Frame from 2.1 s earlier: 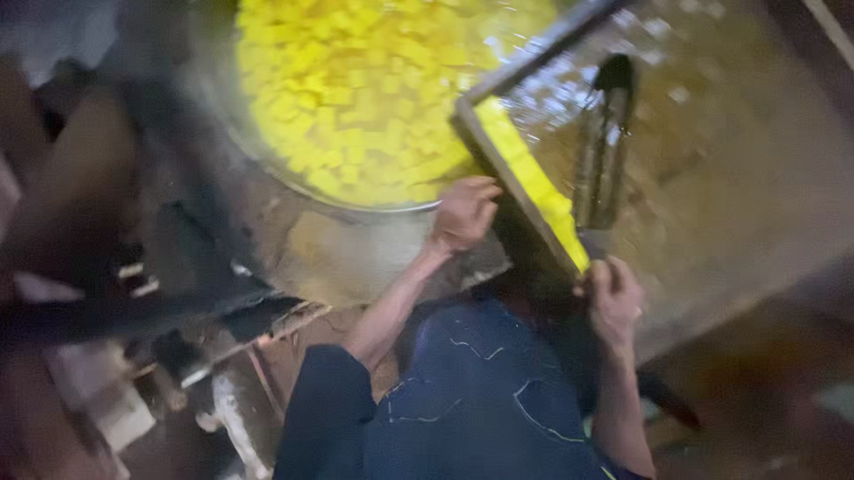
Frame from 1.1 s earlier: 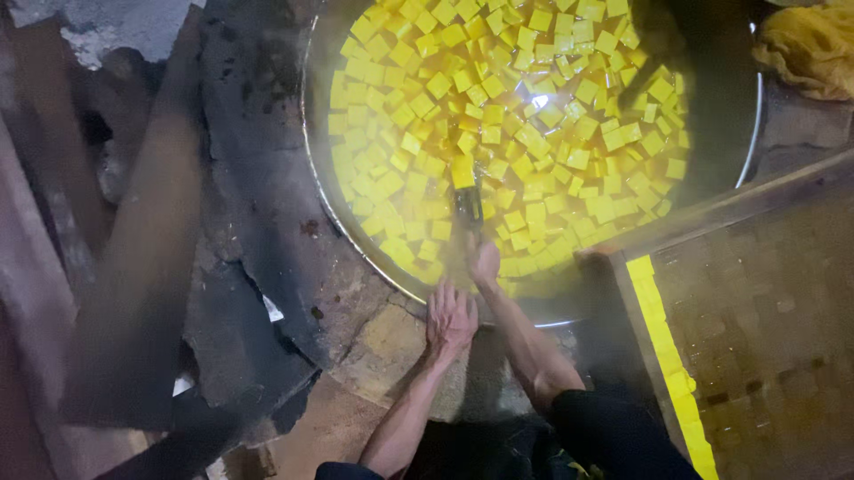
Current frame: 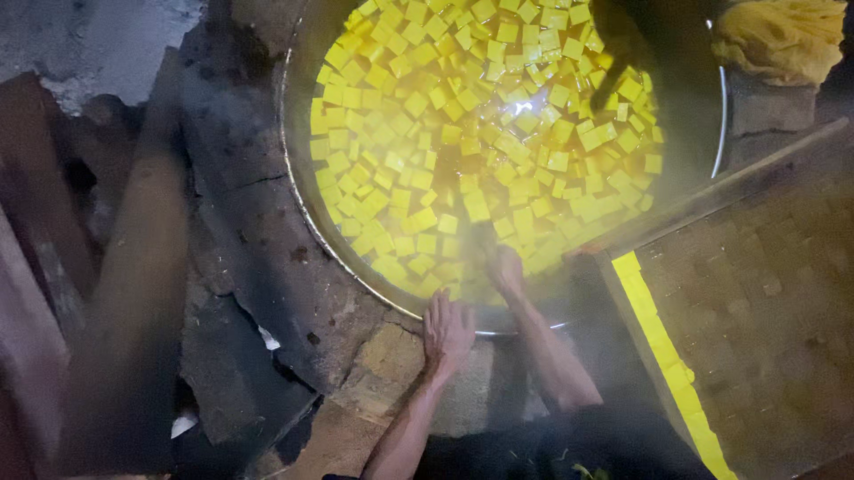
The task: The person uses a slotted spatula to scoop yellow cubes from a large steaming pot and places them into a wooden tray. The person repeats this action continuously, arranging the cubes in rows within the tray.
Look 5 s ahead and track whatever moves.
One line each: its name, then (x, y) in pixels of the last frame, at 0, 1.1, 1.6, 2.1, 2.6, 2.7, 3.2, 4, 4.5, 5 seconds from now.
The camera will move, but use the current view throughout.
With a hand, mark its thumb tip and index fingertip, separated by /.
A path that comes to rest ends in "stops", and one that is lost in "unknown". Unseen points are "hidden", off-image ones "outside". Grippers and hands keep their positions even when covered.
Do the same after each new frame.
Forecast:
dark slotted spatula: (480, 224) (693, 342) (692, 333) (693, 337) (488, 258) (487, 260) (482, 217) (456, 228) (436, 222) (529, 217)
bunch of yellow cubes: (472, 196) (681, 288) (669, 298) (653, 281) stops
bunch of yellow cubes: hidden hidden hidden hidden hidden hidden hidden (425, 205) (401, 187) (495, 158)
left hand: (469, 311)/(459, 303) (491, 271)/(486, 261) (660, 261)/(703, 240) (529, 273)/(542, 244) (453, 299)/(441, 278) (457, 298)/(443, 278) (458, 300)/(448, 286) (453, 302)/(445, 294) (449, 302)/(438, 291) (442, 303)/(432, 291)
right hand: (478, 239)/(490, 250) (712, 388)/(707, 387) (686, 394)/(705, 386) (697, 388)/(712, 380) (503, 285)/(508, 289) (497, 279)/(508, 289) (494, 243)/(509, 241) (473, 249)/(486, 247) (448, 237)/(457, 239) (574, 283)/(572, 274)

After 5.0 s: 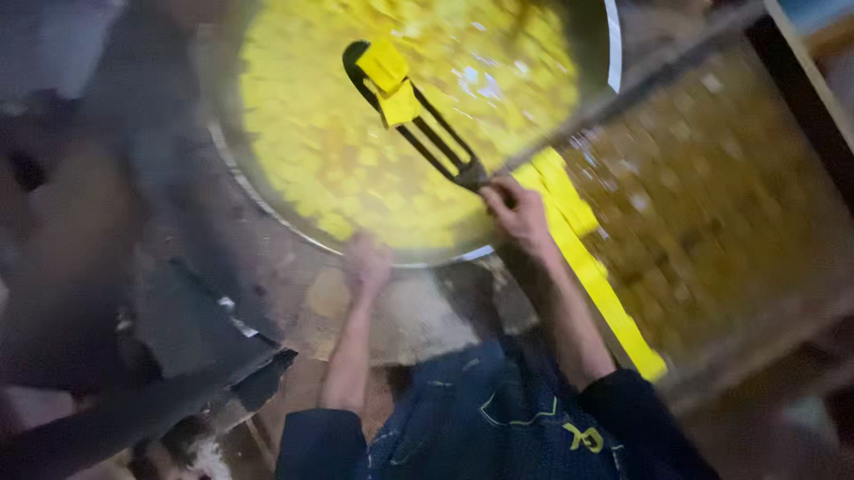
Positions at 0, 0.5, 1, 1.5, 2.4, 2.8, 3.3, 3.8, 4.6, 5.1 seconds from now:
dark slotted spatula: (434, 137) (671, 289) (670, 295) (668, 251) (351, 158) (362, 169) (345, 166) (428, 186) (382, 140) (410, 175)
bunch of yellow cubes: (390, 83) (630, 233) (602, 248) (588, 239) stops
bunch of yellow cubes: hidden hidden hidden hidden hidden hidden hidden hidden (360, 109) (390, 148)
left hand: (385, 243)/(374, 235) (489, 217)/(486, 204) (601, 248)/(624, 218) (564, 198)/(594, 182) (375, 146)/(367, 132) (377, 144)/(372, 134) (392, 134)/(385, 121) (397, 250)/(389, 249) (403, 257)/(391, 252) (405, 257)/(393, 252)
right hand: (484, 192)/(485, 187) (704, 336)/(715, 334) (690, 351)/(705, 350) (676, 308)/(692, 307) (394, 200)/(396, 214) (403, 215)/(405, 230) (357, 247)/(382, 223) (451, 212)/(466, 219) (383, 155)/(395, 169) (425, 200)/(435, 209)

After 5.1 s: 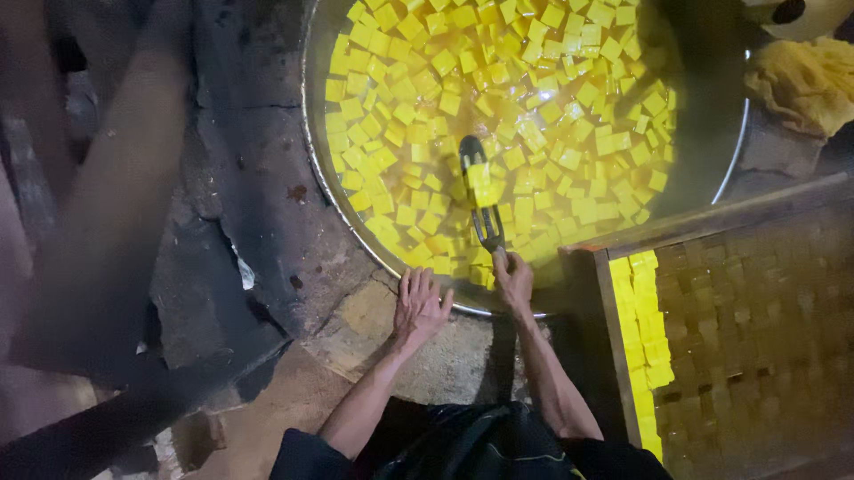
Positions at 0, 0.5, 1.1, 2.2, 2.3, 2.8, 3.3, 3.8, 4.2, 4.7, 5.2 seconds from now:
dark slotted spatula: (484, 213) (461, 194) (567, 221) outside outside outside (687, 391) (479, 239) (473, 192) (485, 174) (673, 406)
bunch of yellow cubes: (480, 184) (453, 157) (573, 165) (652, 427) (645, 418) (645, 416) (650, 415) stops
bunch of yellow cubes: hidden hidden hidden hidden hidden hidden hidden hidden (464, 152) (475, 126) (671, 346)
left hand: (449, 293)/(435, 281) (448, 292)/(434, 279) (444, 294)/(437, 276) (642, 403)/(657, 389) (644, 425)/(660, 407) (640, 417)/(662, 401) (458, 279)/(447, 259) (451, 278)/(432, 257) (452, 283)/(434, 267) (448, 280)/(433, 269) (440, 284)/(433, 269)
right hand: (493, 246)/(495, 255) (467, 217)/(469, 229) (597, 288)/(585, 289) outside outside outside (649, 461)/(649, 445) (487, 261)/(490, 277) (470, 208)/(478, 220) (495, 217)/(495, 222) outside/(681, 474)

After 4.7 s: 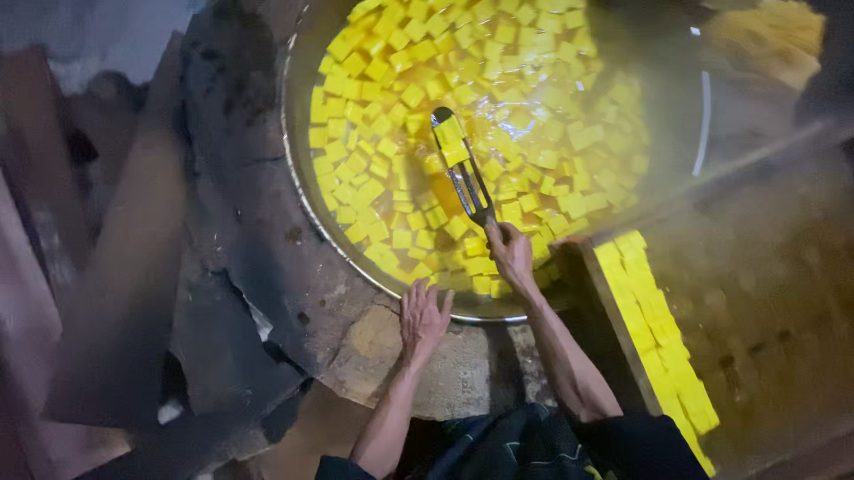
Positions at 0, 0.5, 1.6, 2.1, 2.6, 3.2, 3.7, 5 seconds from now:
dark slotted spatula: (468, 184) (707, 388) outside outside (591, 311) (463, 228) (462, 232) (443, 178)
bunch of yellow cubes: (451, 141) (696, 327) (675, 439) (703, 452) (723, 458) stops
left hand: (451, 293)/(435, 284) (443, 297)/(435, 284) (686, 465)/(703, 463) outside (449, 278)/(440, 280) (462, 294)/(436, 274) (464, 299)/(445, 284) (463, 300)/(445, 290)
right hand: (485, 223)/(488, 228) (734, 472)/(734, 461) outside outside (605, 382)/(602, 367) (477, 252)/(480, 273) (474, 255)/(482, 269) (444, 194)/(456, 200)

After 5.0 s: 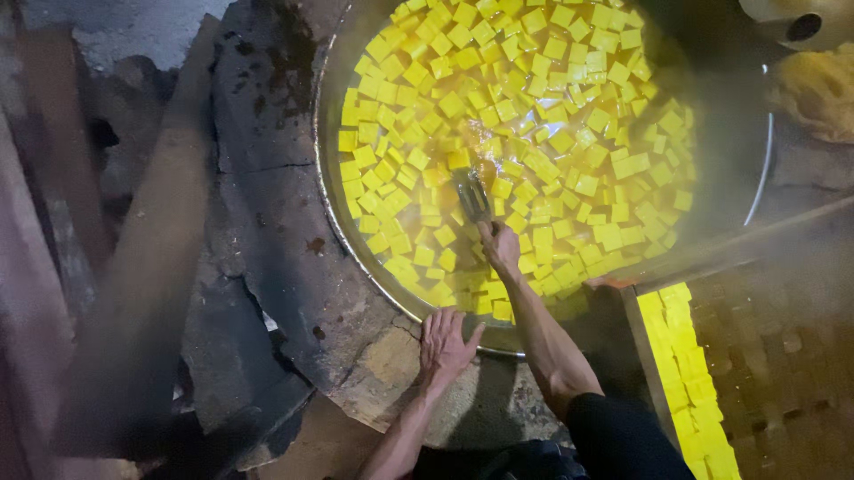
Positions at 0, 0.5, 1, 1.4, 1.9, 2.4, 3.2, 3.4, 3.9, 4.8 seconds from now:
dark slotted spatula: (472, 197) (484, 220) (474, 189) (478, 212) (482, 235) (501, 233) (717, 333) (732, 384) (721, 390) (518, 267)
bunch of yellow cubes: (458, 159) (470, 185) (453, 154) (457, 177) (470, 190) (495, 203) (720, 284) (737, 331) (694, 331) (700, 316)
left hand: (482, 327)/(463, 313) (481, 326)/(461, 313) (479, 325)/(458, 311) (478, 326)/(457, 312) (479, 327)/(458, 312) (477, 328)/(457, 317) (515, 309)/(507, 292) (601, 300)/(602, 280) (703, 309)/(728, 289) (471, 313)/(461, 294)
right hand: (473, 215)/(483, 221) (490, 242)/(502, 245) (485, 216)/(494, 222) (488, 234)/(496, 238) (495, 268)/(494, 269) (507, 252)/(507, 267) (719, 407)/(719, 395) (732, 440)/(733, 434) (705, 456)/(716, 453) (534, 303)/(533, 319)

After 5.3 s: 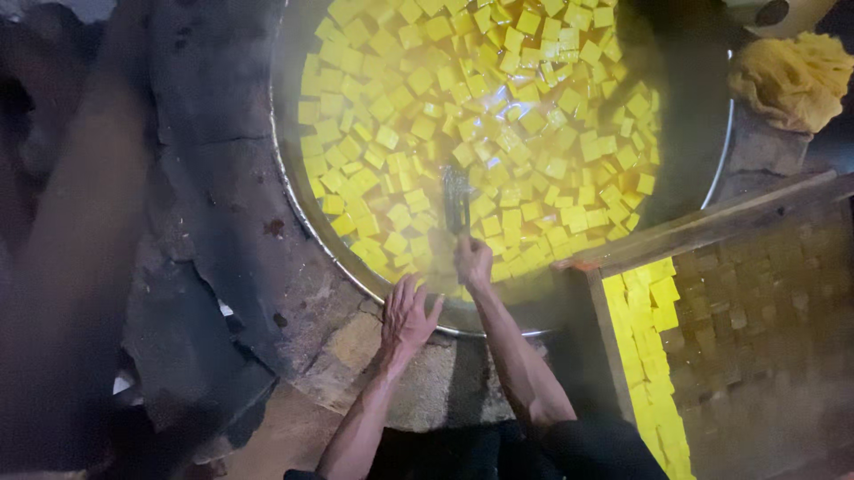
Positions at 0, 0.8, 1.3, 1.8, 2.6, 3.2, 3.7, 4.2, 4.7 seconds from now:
dark slotted spatula: (456, 203) (455, 170) (475, 215) (471, 178) (693, 393) (677, 410) (665, 384) (500, 257) (487, 223)
bunch of yellow cubes: hidden (441, 132) (476, 196) (461, 140) (689, 348) (657, 353) (645, 346) (671, 357) (671, 357)
left hand: (441, 299)/(425, 281) (438, 299)/(424, 283) (436, 298)/(425, 284) (430, 296)/(419, 283) (543, 292)/(543, 277) (677, 339)/(719, 324) (593, 315)/(614, 299) (446, 296)/(430, 273) (447, 303)/(428, 279)
right hand: (458, 221)/(452, 239) (462, 189)/(467, 199) (482, 239)/(481, 255) (472, 200)/(471, 208) (695, 449)/(698, 443) (664, 468)/(677, 469) (656, 436)/(670, 437) (521, 307)/(517, 311) (486, 241)/(500, 250)

